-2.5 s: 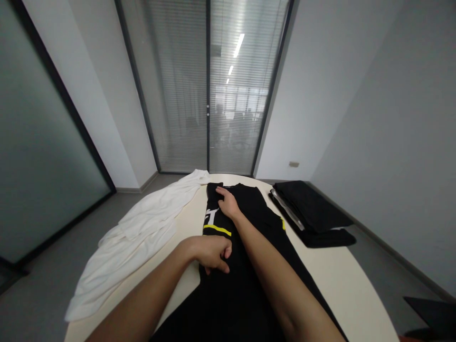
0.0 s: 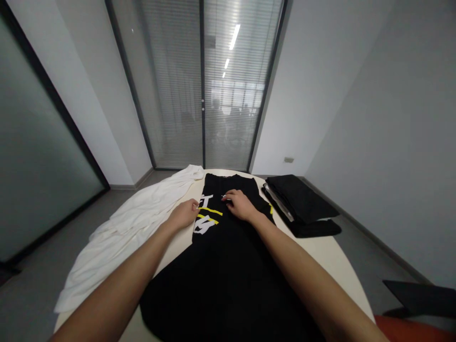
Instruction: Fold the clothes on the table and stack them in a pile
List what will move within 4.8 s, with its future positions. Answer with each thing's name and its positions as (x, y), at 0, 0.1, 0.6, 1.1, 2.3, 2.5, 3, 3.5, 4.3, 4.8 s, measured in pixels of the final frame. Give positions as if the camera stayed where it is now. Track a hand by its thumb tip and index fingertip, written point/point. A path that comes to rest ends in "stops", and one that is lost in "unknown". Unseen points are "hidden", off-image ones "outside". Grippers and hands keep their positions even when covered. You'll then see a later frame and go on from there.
black T-shirt with yellow and white print: (231, 242) (231, 246) (235, 254) (233, 250) (236, 248) stops
left hand: (199, 210)/(198, 206) (198, 217)/(195, 216) (195, 251)/(190, 254) (195, 226)/(198, 222) (198, 228)/(200, 225) (198, 228)/(200, 225) (198, 226)/(200, 225) (197, 227)/(200, 226) (227, 326)/(240, 325) outside/(273, 337)
right hand: (230, 205)/(222, 201) (222, 219)/(211, 217) (202, 268)/(188, 256) (223, 277)/(215, 274) (237, 312)/(218, 291) (217, 338)/(199, 321) outside outside (270, 234)/(274, 231) (272, 228)/(279, 237)

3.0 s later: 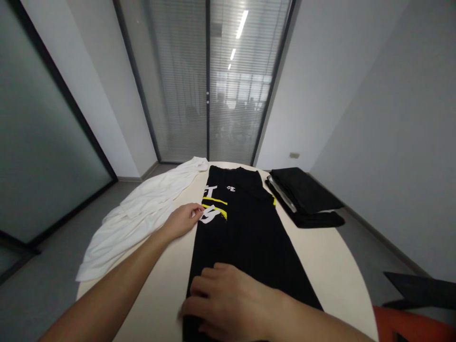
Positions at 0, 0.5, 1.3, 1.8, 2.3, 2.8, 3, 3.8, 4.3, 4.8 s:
left hand: (203, 212)/(204, 212) (202, 213)/(204, 212) (229, 297)/(242, 297) outside/(271, 307) (244, 301)/(252, 247) (235, 263)/(241, 232) (237, 273)/(241, 232) (234, 273)/(238, 236) (225, 266)/(236, 235) (230, 256)/(238, 245)
right hand: (198, 332)/(187, 309) outside/(193, 334) (273, 222)/(277, 220) (274, 217)/(281, 225) (273, 234)/(271, 221) (263, 250)/(256, 229) (267, 262)/(255, 242) (258, 270)/(250, 271) (246, 283)/(241, 283) (239, 272)/(235, 272)

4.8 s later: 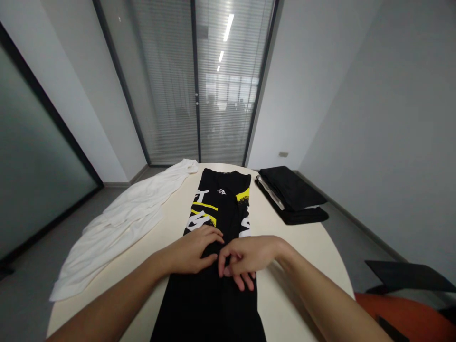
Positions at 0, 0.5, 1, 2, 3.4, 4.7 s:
black T-shirt with yellow and white print: (219, 236) (219, 234) (217, 235) (212, 256) (211, 251) (209, 251)
left hand: (218, 259)/(227, 247) (200, 233)/(198, 228) (191, 222)/(188, 220) (194, 220)/(191, 223) (219, 257)/(226, 262) (213, 264)/(213, 264)
right hand: (227, 275)/(223, 275) (244, 211)/(245, 204) (208, 310)/(204, 302) outside (238, 194)/(236, 195) (223, 200)/(220, 200)

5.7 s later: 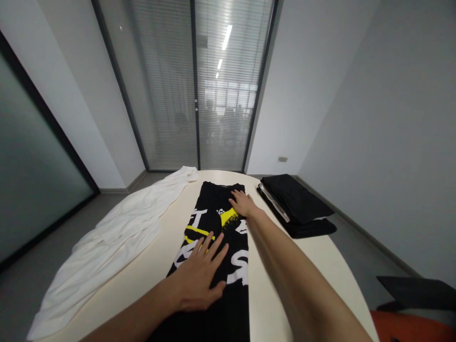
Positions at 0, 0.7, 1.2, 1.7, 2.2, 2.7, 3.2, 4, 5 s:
black T-shirt with yellow and white print: (212, 266) (211, 267) (212, 267) (215, 256) (219, 253) (220, 253) stops
left hand: (223, 286)/(231, 247) (226, 269)/(225, 237) (236, 329)/(254, 295) (244, 298)/(254, 271) (230, 301)/(244, 300) (235, 312)/(246, 311) (236, 340)/(248, 330) outside (222, 267)/(226, 267)
right hand: (229, 199)/(231, 192) (225, 201)/(229, 197) (239, 216)/(239, 209) (238, 207)/(233, 200) (242, 218)/(247, 223) (244, 220)/(245, 219) (245, 237)/(245, 234) (245, 237)/(245, 234) (231, 248)/(224, 244)

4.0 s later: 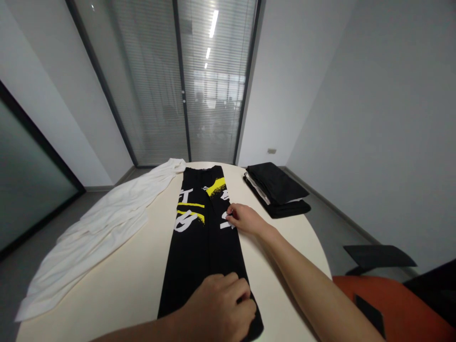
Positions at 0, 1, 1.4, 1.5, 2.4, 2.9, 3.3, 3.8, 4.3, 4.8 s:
left hand: (251, 317)/(243, 316) (203, 241)/(207, 242) (192, 236)/(199, 222) (194, 242)/(200, 236) (195, 253)/(200, 254) (196, 235)/(200, 232) (181, 218)/(183, 208) (179, 215)/(182, 207) (180, 215)/(180, 205) (195, 231)/(201, 219)
right hand: (228, 218)/(228, 215) (214, 227)/(207, 224) (215, 228)/(209, 229) (212, 238)/(208, 236) (212, 270)/(197, 259) (179, 333)/(185, 308) outside/(180, 333) outside/(176, 338) outside (214, 257)/(211, 255)

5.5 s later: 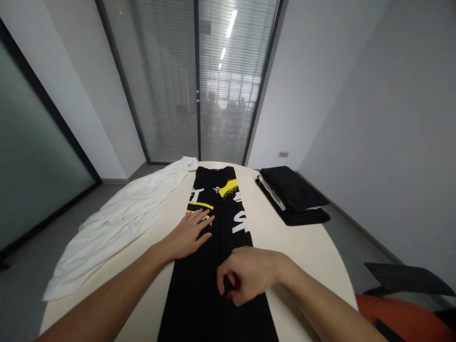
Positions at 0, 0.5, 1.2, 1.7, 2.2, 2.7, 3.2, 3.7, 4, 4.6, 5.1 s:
left hand: (209, 234)/(216, 218) (209, 233)/(217, 229) (205, 236)/(223, 230) (206, 236)/(225, 231) (208, 235)/(225, 232) (216, 234)/(223, 235) (217, 233)/(219, 235) (217, 234)/(220, 237) (217, 252)/(226, 246) (213, 260)/(221, 256) (190, 240)/(190, 238)
right hand: (233, 299)/(222, 294) (230, 315)/(221, 306) (217, 286)/(214, 281) (222, 193)/(224, 190) (224, 192)/(223, 190) (216, 193)/(217, 189) (220, 194)/(215, 189) (219, 194)/(215, 190) (217, 198)/(215, 188) (230, 211)/(227, 205) (237, 298)/(231, 292)

